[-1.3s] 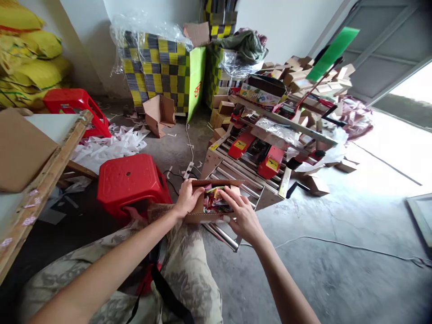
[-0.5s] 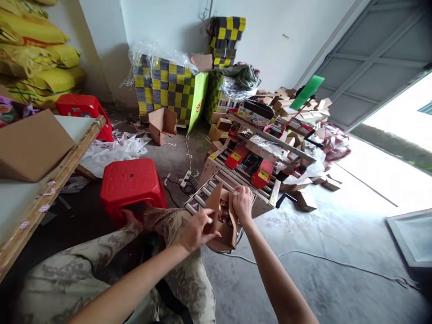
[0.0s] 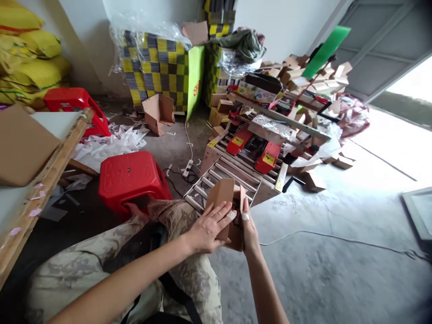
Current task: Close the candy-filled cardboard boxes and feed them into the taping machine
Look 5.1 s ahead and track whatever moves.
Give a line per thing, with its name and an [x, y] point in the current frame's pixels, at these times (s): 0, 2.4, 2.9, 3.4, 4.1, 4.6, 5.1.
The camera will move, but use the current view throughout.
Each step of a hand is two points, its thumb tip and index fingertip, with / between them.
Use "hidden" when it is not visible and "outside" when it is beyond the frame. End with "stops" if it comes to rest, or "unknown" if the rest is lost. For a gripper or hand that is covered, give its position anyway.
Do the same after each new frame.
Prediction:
candy-filled cardboard box: [22, 146] outside [192, 202] [230, 196] [231, 191] stops

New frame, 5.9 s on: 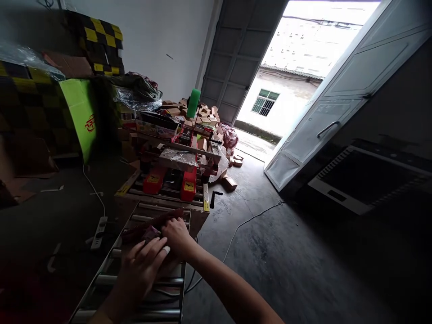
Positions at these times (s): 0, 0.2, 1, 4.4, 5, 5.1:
candy-filled cardboard box: [153, 241] [153, 241] [160, 255] hidden hidden hidden
left hand: [156, 255]/[165, 245] [158, 251]/[162, 238] [156, 247]/[159, 234] [168, 281]/[174, 268] [88, 284]/[84, 286] [106, 287]/[102, 294]
right hand: [164, 232]/[164, 234] [166, 233]/[163, 233] [167, 232]/[165, 224] [167, 258]/[167, 260] [176, 248]/[183, 246] [165, 261]/[175, 253]

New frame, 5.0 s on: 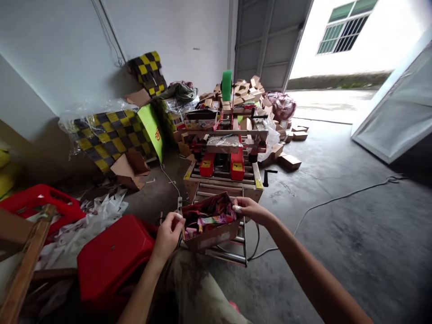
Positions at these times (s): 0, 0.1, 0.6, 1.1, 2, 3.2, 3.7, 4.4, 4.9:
candy-filled cardboard box: [209, 222] [210, 226] [209, 220] [203, 220] [207, 219] [215, 207] hidden hidden hidden
left hand: [184, 220]/[182, 222] [193, 224]/[192, 228] [207, 223]/[202, 227] [198, 218]/[186, 209] [193, 213]/[185, 206] [181, 239]/[187, 239] outside/[92, 322] unknown
right hand: [232, 208]/[238, 209] [225, 216]/[233, 214] [220, 221]/[222, 218] [213, 215]/[211, 200] [202, 213]/[205, 216] [213, 225]/[205, 210] [191, 218]/[183, 203] outside/[120, 312] unknown

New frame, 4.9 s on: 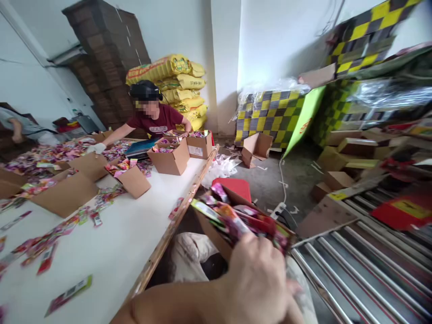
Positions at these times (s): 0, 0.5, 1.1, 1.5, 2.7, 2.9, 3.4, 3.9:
candy-filled cardboard box: [240, 229] [394, 300] [417, 306] [390, 300] [405, 297] [414, 300] [397, 297] [393, 299]
left hand: [300, 282]/[281, 269] outside [383, 264]/[364, 254] [378, 302]/[363, 283] outside/[407, 288] outside/[421, 285] outside/[396, 298] outside/[431, 310]

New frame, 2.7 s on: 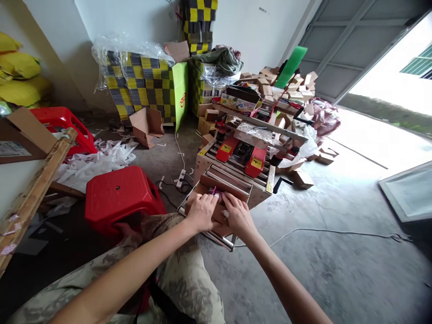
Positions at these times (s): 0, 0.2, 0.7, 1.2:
right hand: [226, 208]/[222, 194] [225, 208]/[221, 198] [221, 206]/[220, 205] [223, 208]/[227, 191]

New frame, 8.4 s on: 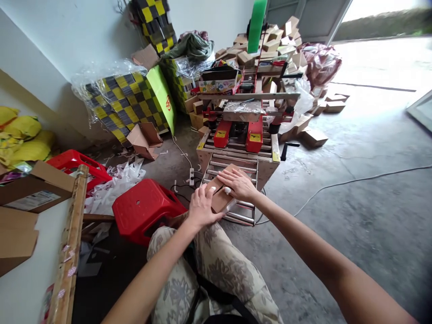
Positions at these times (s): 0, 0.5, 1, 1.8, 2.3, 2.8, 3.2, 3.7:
candy-filled cardboard box: [223, 189] [227, 165] hidden hidden hidden hidden hidden hidden
candy-filled cardboard box: hidden hidden outside [21, 315] [129, 248] [217, 194] [220, 193] [221, 193]
left hand: [225, 214]/[214, 189] [196, 208]/[189, 191] outside unknown
right hand: [223, 188]/[216, 176] [229, 178]/[224, 164] [199, 187]/[193, 178] outside [195, 218]/[169, 239] [243, 192]/[237, 191] [243, 190]/[250, 191] [223, 198]/[226, 196]

